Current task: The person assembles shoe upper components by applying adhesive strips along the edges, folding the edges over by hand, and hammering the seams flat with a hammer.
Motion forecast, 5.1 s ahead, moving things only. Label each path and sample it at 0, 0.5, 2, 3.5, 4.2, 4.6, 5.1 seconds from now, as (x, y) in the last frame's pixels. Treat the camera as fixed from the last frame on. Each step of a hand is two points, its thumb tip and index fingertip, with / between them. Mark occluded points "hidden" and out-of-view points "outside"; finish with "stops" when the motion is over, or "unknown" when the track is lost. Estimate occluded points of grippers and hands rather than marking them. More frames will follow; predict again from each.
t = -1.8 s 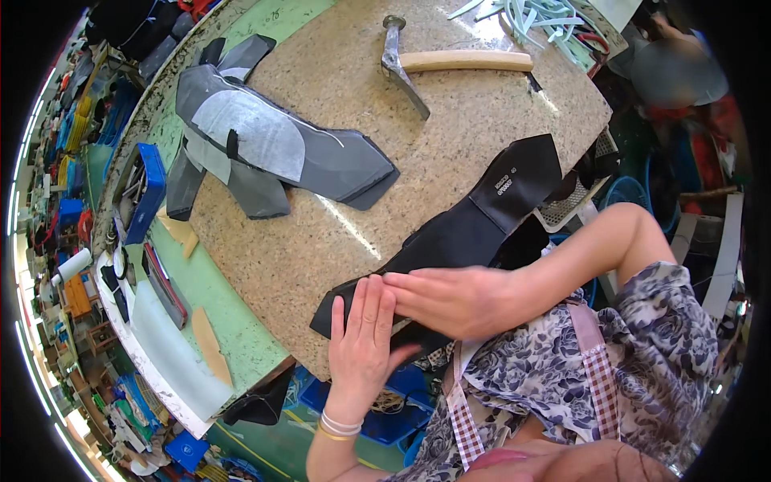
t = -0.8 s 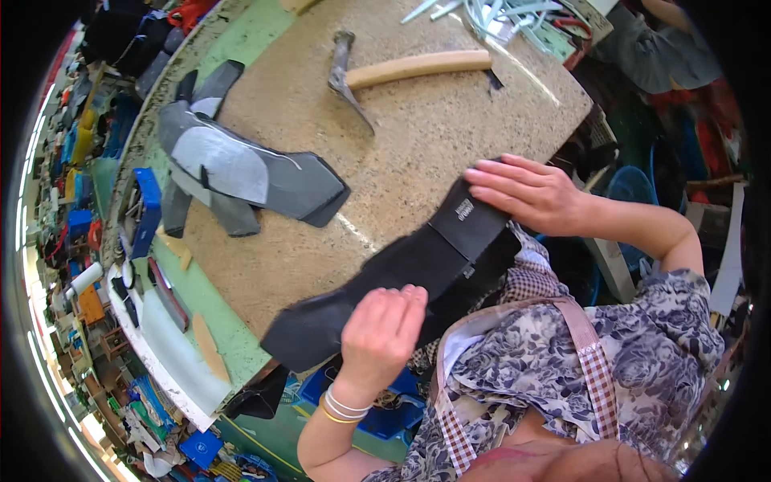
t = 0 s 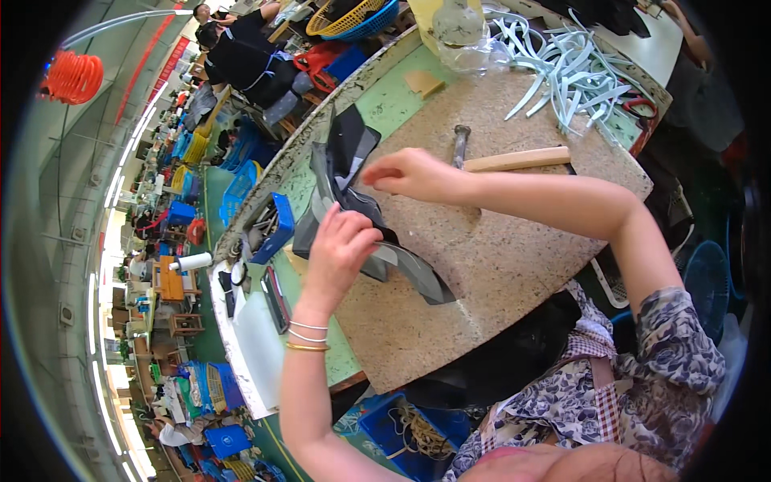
wooden-handled hammer: (494, 163) (494, 163) (546, 237) (519, 279) (497, 304) (471, 351) (452, 374)
black and grey leather shoe upper: (359, 217) (338, 222) (497, 299) (492, 321) (472, 345) (448, 370) (434, 397)
left hand: (372, 248)/(376, 236) (361, 270)/(369, 259) (489, 275)/(485, 272) (482, 310)/(485, 293) (453, 346)/(455, 328) (438, 360)/(439, 346) (421, 371)/(421, 364)
right hand: (375, 195)/(364, 184) (318, 183)/(324, 188) (546, 255)/(520, 236) (530, 274)/(506, 253) (507, 308)/(486, 291) (482, 336)/(465, 316) (457, 350)/(440, 337)

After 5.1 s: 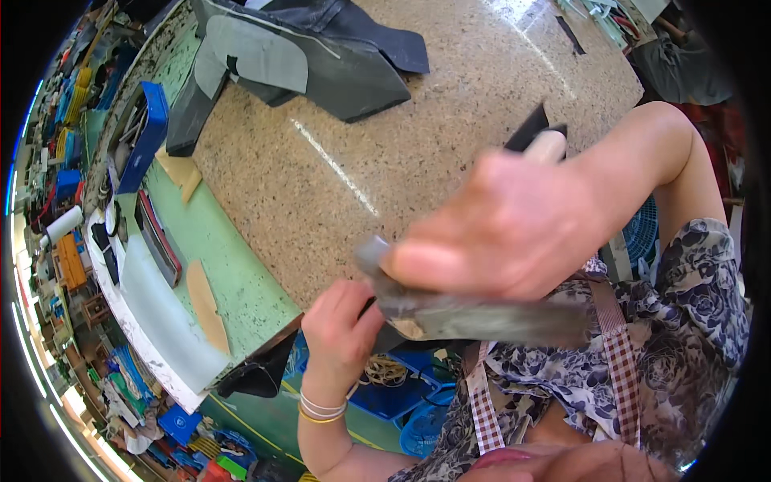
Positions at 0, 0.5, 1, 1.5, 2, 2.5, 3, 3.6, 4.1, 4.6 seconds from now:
wooden-handled hammer: (464, 313) (511, 249) (488, 269) outside (470, 2) stops
black and grey leather shoe upper: (416, 343) (512, 160) (495, 176) (494, 167) (475, 203) (466, 221) (466, 221) (505, 200) (454, 240) (431, 259)
pale blue foam strip: hidden hidden hidden hidden outside (431, 186) (430, 221) (479, 200) (440, 222) (440, 235)
left hand: (384, 306)/(386, 296) (430, 277)/(435, 257) (415, 294)/(411, 278) (489, 254)/(481, 197) (444, 271)/(461, 220) (360, 214)/(360, 180) (389, 251)/(384, 242) (407, 259)/(440, 225) (403, 263)/(366, 249) (363, 283)/(347, 283)
right hand: (458, 272)/(432, 255) (514, 237)/(462, 214) (488, 266)/(447, 240) (421, 10)/outside outside (485, 198)/(453, 157) (493, 193)/(489, 183) (540, 159)/(543, 146) (498, 259)/(457, 243) (499, 259)/(462, 249)

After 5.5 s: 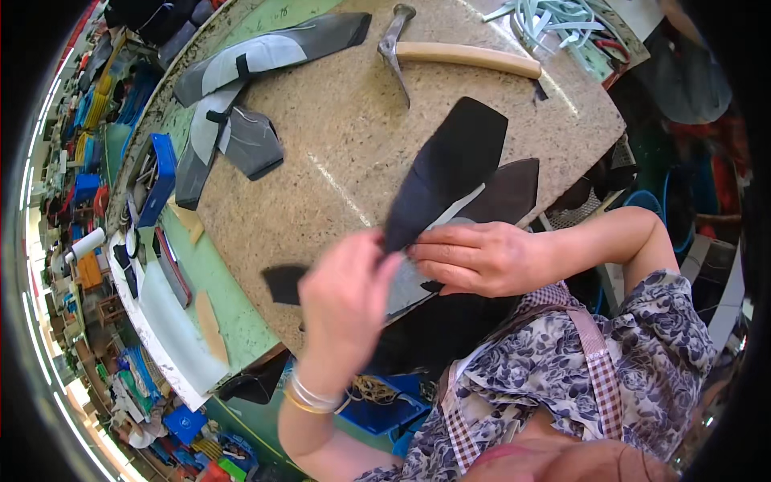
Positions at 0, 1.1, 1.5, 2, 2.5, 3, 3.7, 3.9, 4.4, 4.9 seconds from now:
black and grey leather shoe upper: (416, 235) (406, 283) (406, 275) (427, 247) (414, 217) (425, 243) (426, 265) (416, 271) (419, 276) (408, 343)
left hand: (387, 268)/(372, 254) (481, 277)/(482, 241) (442, 304)/(450, 272) (429, 290)/(442, 257) (300, 315)/(267, 301) (334, 322)/(332, 298) (421, 307)/(426, 280) (412, 317)/(423, 288) (395, 328)/(402, 305) (298, 255)/(304, 220)
right hand: (452, 290)/(425, 266) (510, 263)/(469, 200) (502, 273)/(466, 197) (476, 281)/(465, 206) (353, 294)/(348, 274) (399, 319)/(374, 299) (464, 286)/(442, 270) (470, 285)/(446, 275) (502, 244)/(487, 223) (613, 443)/outside

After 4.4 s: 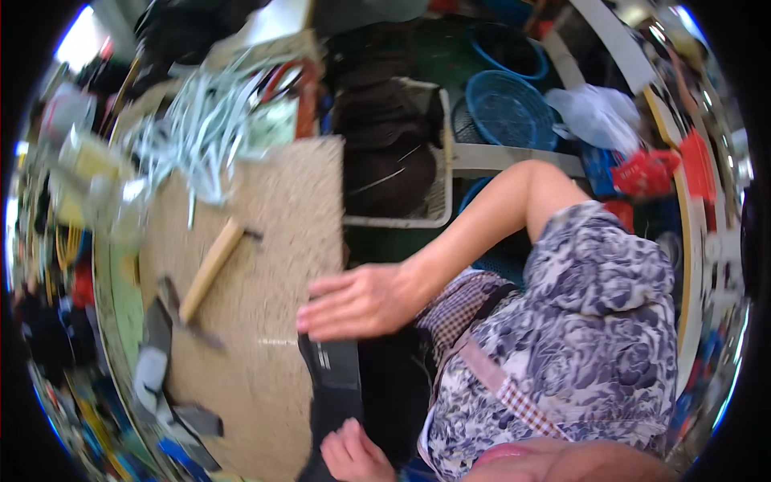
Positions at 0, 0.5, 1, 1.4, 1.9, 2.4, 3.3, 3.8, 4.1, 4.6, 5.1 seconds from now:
wooden-handled hammer: (204, 283) (204, 283) (204, 283) (204, 283) (204, 283) (204, 283) (204, 283) (204, 283) (204, 283) (213, 305) (298, 338)
black and grey leather shoe upper: (335, 398) (367, 439) stops
black and grey leather shoe upper: (152, 365) (152, 365) (156, 362) (297, 458) (336, 429) (303, 441) (300, 415) (299, 409) (316, 426) (327, 412) (325, 414)
left hand: (369, 424)/(352, 415) (272, 440)/(253, 424) (137, 377)/(131, 369) (286, 472)/(269, 465) (332, 437)/(316, 447) (341, 463)/(325, 460) (316, 447)/(303, 444) (293, 441)/(281, 442) (311, 459)/(301, 452) (305, 383)/(279, 369) (308, 386)/(288, 377)
right hand: (357, 334)/(325, 343) outside outside (280, 420)/(260, 414) (339, 384)/(322, 372) (359, 417)/(340, 406) (284, 414)/(272, 398) (289, 405)/(278, 391) (228, 324)/(212, 319) (232, 362)/(212, 351) (305, 373)/(274, 366)

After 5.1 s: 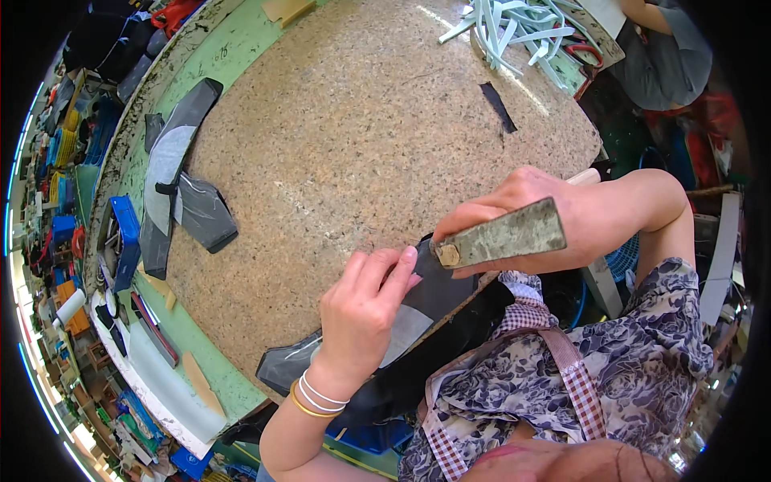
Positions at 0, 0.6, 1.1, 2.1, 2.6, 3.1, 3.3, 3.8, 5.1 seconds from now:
wooden-handled hammer: (494, 236) (474, 275) (451, 300) (435, 337) (416, 305) (437, 327) (429, 357) (310, 134) (328, 117)
black and grey leather shoe upper: (404, 323) (407, 333) (406, 338) (396, 367) (416, 330) (424, 270) (428, 267) (408, 264) (377, 329)
left hand: (409, 281)/(410, 258) (402, 294)/(406, 273) (392, 316)/(391, 294) (364, 360)/(362, 348) (379, 338)/(376, 330) (372, 363)/(368, 348) (366, 372)/(360, 357) (431, 332)/(387, 308) (352, 357)/(343, 348)
right hand: (474, 273)/(443, 239) (471, 270)/(444, 245) (456, 293)/(423, 266) (428, 324)/(388, 317) (399, 309)/(352, 297) (429, 338)/(390, 324) (420, 352)/(382, 337) (291, 176)/(281, 161) (415, 299)/(403, 290)

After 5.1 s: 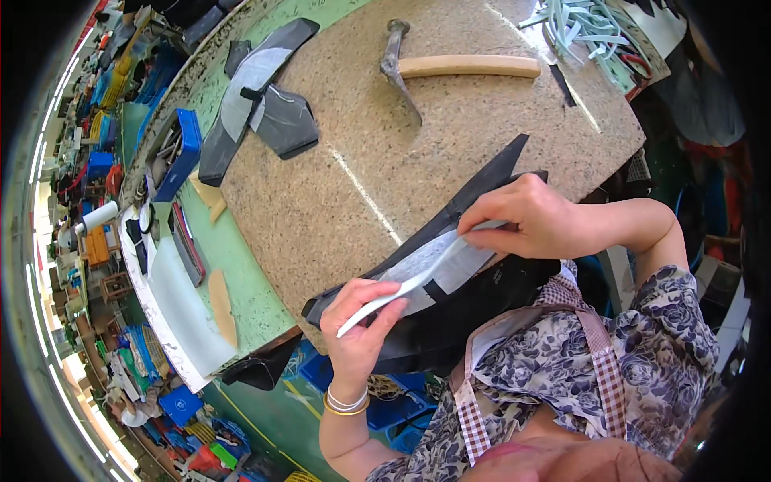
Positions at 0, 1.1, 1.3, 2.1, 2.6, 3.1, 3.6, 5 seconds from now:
black and grey leather shoe upper: (434, 265) (459, 251) (451, 243) (416, 286) (407, 235) (432, 247) (449, 246) (436, 247)
pale blue foam strip: (422, 277) (446, 246) (439, 249) (410, 265) (419, 221) hidden hidden hidden
left hand: (397, 295)/(391, 284) (401, 284)/(392, 266) (397, 280)/(364, 274) (394, 315)/(376, 306) (385, 227)/(353, 197) (434, 278)/(438, 246) (442, 284)/(447, 255) (411, 300)/(408, 282)
right hand: (476, 242)/(467, 231) (515, 160)/(528, 136) (478, 289)/(456, 274) (472, 287)/(421, 266) (461, 273)/(435, 247) (508, 229)/(492, 211) (549, 232)/(528, 226) (530, 225)/(510, 151)

